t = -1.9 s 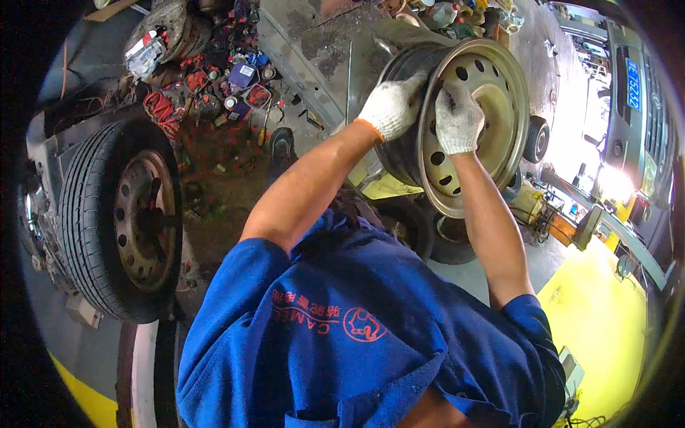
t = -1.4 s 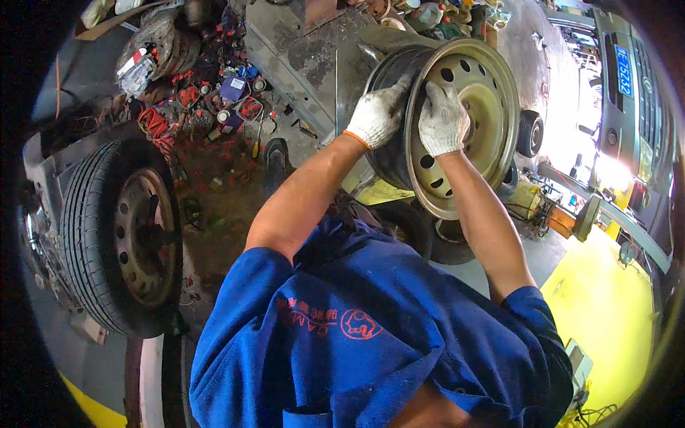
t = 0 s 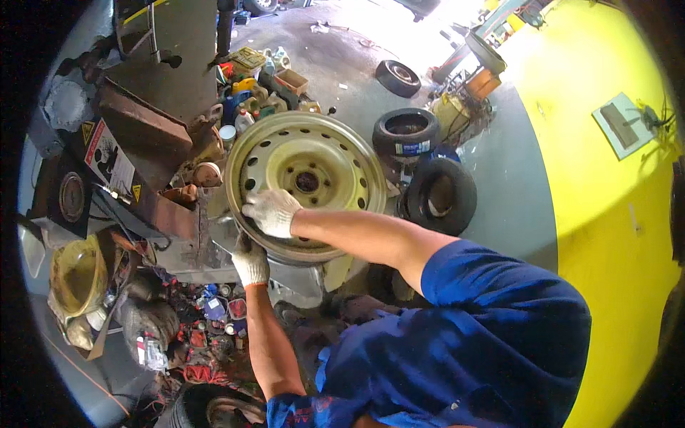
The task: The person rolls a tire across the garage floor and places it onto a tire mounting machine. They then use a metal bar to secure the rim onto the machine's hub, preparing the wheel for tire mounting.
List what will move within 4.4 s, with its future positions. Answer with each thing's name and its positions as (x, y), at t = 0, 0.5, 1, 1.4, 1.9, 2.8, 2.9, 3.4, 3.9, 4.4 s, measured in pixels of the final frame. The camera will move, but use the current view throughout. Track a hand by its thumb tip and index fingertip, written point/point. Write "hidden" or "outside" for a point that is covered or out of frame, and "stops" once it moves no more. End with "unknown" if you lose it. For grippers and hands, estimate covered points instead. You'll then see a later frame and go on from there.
old rubber valve stem: hidden hidden hidden hidden hidden hidden hidden hidden (333, 404) (368, 423)
left hand: (256, 234)/(252, 224) (272, 243)/(257, 228) (266, 319)/(256, 313) (257, 341)/(251, 337) (303, 388)/(298, 385) outside outside outside outside outside
right hand: (259, 219)/(251, 211) (254, 202)/(261, 197) (237, 218)/(238, 210) (487, 172)/(489, 157) (384, 295)/(386, 299) (368, 312)/(362, 313) (369, 315)/(358, 312) (429, 306)/(423, 301) (340, 402)/(332, 404) (371, 424)/(365, 423)

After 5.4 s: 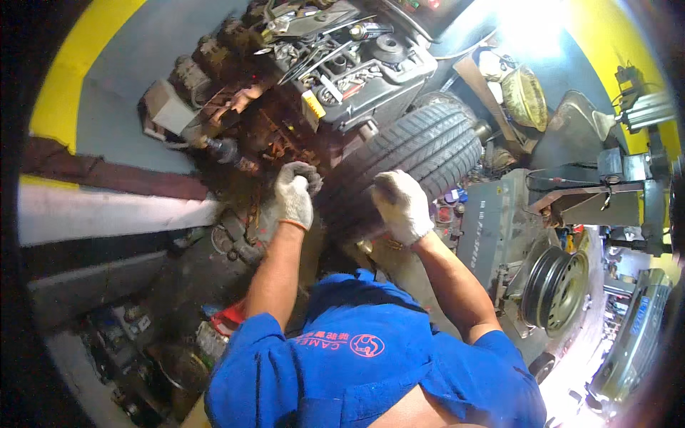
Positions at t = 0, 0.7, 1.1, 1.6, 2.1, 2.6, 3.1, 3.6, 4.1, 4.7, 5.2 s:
long metal bar tool: (324, 59) (328, 55) (314, 56) (474, 295) (503, 361) (567, 314) (567, 297) (575, 311) stops
new black rubber valve stem: hidden hidden hidden hidden (499, 333) (551, 311) (569, 298) (583, 274) (579, 275) (576, 279) (575, 279)
left hand: (306, 176)/(306, 167) (313, 68)/(311, 68) (302, 73)/(296, 79) (414, 310)/(417, 300) (497, 336)/(501, 334) (552, 318)/(553, 312) (571, 299)/(569, 295) (584, 276)/(583, 269) (580, 276)/(580, 271) (576, 281)/(578, 277) (575, 281)/(577, 277)
right hand: (377, 191)/(382, 185) (362, 183)/(363, 179) (360, 178)/(362, 176) (432, 298)/(417, 290) (506, 354)/(499, 351) (552, 325)/(556, 323) (553, 311)/(557, 303) (567, 310)/(569, 306) (542, 259)/(539, 254) (544, 232)/(539, 232) (539, 234)/(536, 233)

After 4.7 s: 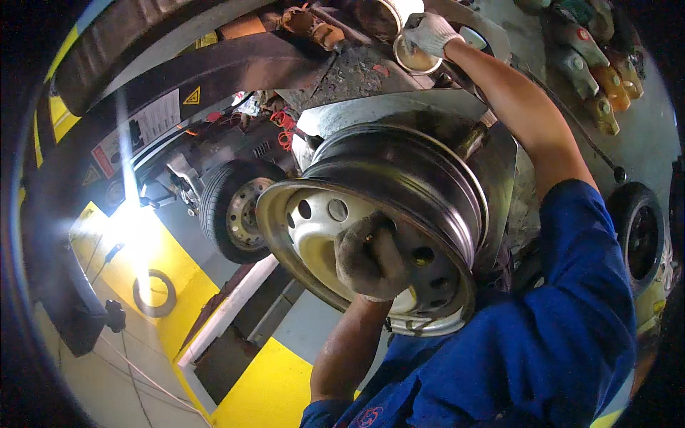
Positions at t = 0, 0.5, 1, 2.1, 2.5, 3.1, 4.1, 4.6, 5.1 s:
new black rubber valve stem: (380, 225) (381, 223) (372, 215) (466, 355) (456, 342) hidden hidden (286, 275) (287, 177)
lubricant brush: (412, 46) (414, 48) (423, 47) (460, 423) (483, 395) (519, 343) hidden hidden hidden
left hand: (377, 233)/(372, 221) (378, 232)/(372, 220) (377, 214)/(367, 202) (464, 363)/(466, 347) (466, 351)/(467, 337) (502, 318)/(514, 297) (341, 327)/(335, 318) (285, 279)/(285, 271) (292, 182)/(294, 174)
right hand: (403, 36)/(411, 36) (408, 44)/(415, 40) (427, 46)/(425, 39) (481, 417)/outside (490, 400)/(483, 405) (508, 358)/(512, 354) (435, 41)/(440, 35) (547, 69)/(544, 60) (400, 309)/(416, 299)

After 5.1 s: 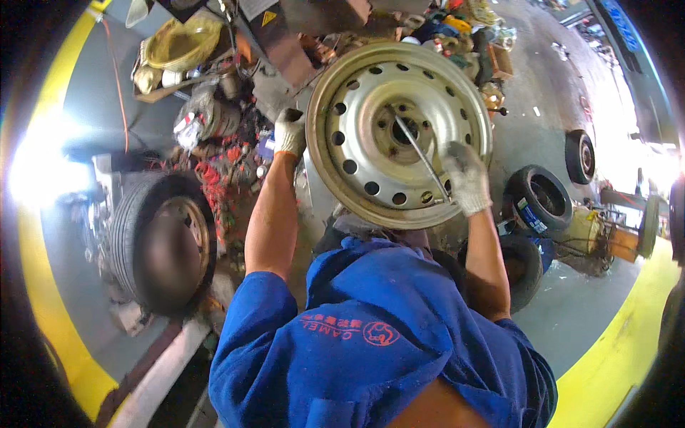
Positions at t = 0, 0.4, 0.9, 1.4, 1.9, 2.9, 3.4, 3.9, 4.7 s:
long metal bar tool: (422, 157) (414, 146) (430, 109) (365, 89) (365, 86) (372, 78) (372, 72) (369, 85) (359, 80)
new black rubber valve stem: (293, 114) (303, 111) (316, 107) (331, 103) (327, 103) (330, 106) hidden hidden hidden
left hand: (302, 114)/(299, 115) (307, 101)/(312, 98) (308, 104)/(314, 96) (326, 115)/(321, 104) (322, 115)/(322, 104) (325, 113)/(323, 104) (321, 114)/(321, 104) (315, 116)/(305, 98) (316, 113)/(314, 112)
right hand: (446, 159)/(451, 148) (417, 159)/(423, 145) (423, 110)/(422, 112) (369, 85)/(368, 84) (369, 81)/(367, 82) (385, 68)/(388, 70) (406, 63)/(419, 46) (395, 74)/(401, 64) (371, 60)/(387, 56)

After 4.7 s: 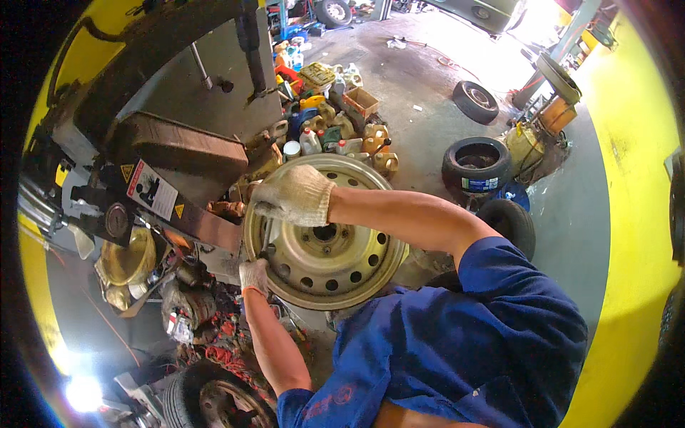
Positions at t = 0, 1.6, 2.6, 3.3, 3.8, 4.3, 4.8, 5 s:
long metal bar tool: (265, 232) (267, 228) (270, 225) (266, 227) (266, 230) (279, 203) (287, 247) (292, 229)
left hand: (263, 260)/(262, 260) (268, 256)/(271, 257) (269, 254)/(272, 258) (269, 255)/(271, 257) (272, 256)/(272, 259) (274, 256)/(275, 260) (270, 260)/(266, 256) (280, 246)/(271, 233)
right hand: (264, 210)/(272, 199) (271, 202)/(271, 193) (270, 200)/(269, 193) (271, 196)/(266, 192) (273, 199)/(270, 190) (265, 152)/(279, 148) (283, 256)/(291, 249) (270, 241)/(264, 238)

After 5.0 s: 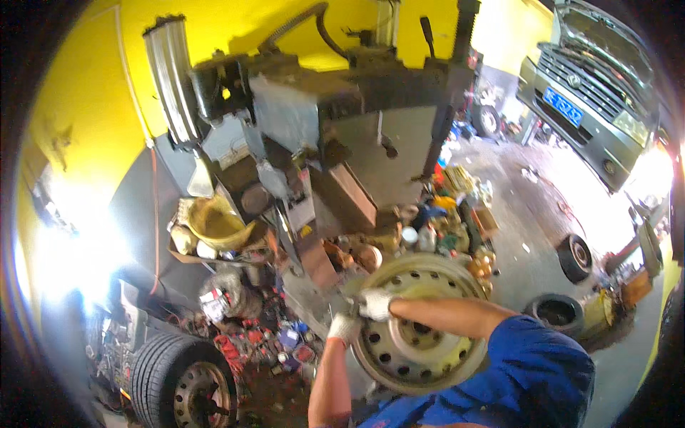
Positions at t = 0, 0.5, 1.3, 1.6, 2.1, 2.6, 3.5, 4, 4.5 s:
long metal bar tool: (383, 309) (395, 343) (413, 333) (394, 336) (384, 312) (394, 299) (394, 292) (383, 294) (384, 297)
left hand: (362, 316)/(358, 301) (348, 332)/(350, 327) (357, 337)/(356, 334) (352, 334)/(347, 327) (356, 333)/(349, 314) (359, 327)/(349, 308) (358, 329)/(351, 308) (354, 327)/(344, 307) outside
right hand: (359, 309)/(354, 303) (348, 334)/(347, 329) (365, 335)/(357, 329) (386, 345)/(377, 345) (418, 303)/(420, 292) (428, 273)/(437, 267) (423, 268)/(439, 257) (403, 270)/(402, 258) (402, 274)/(400, 261)

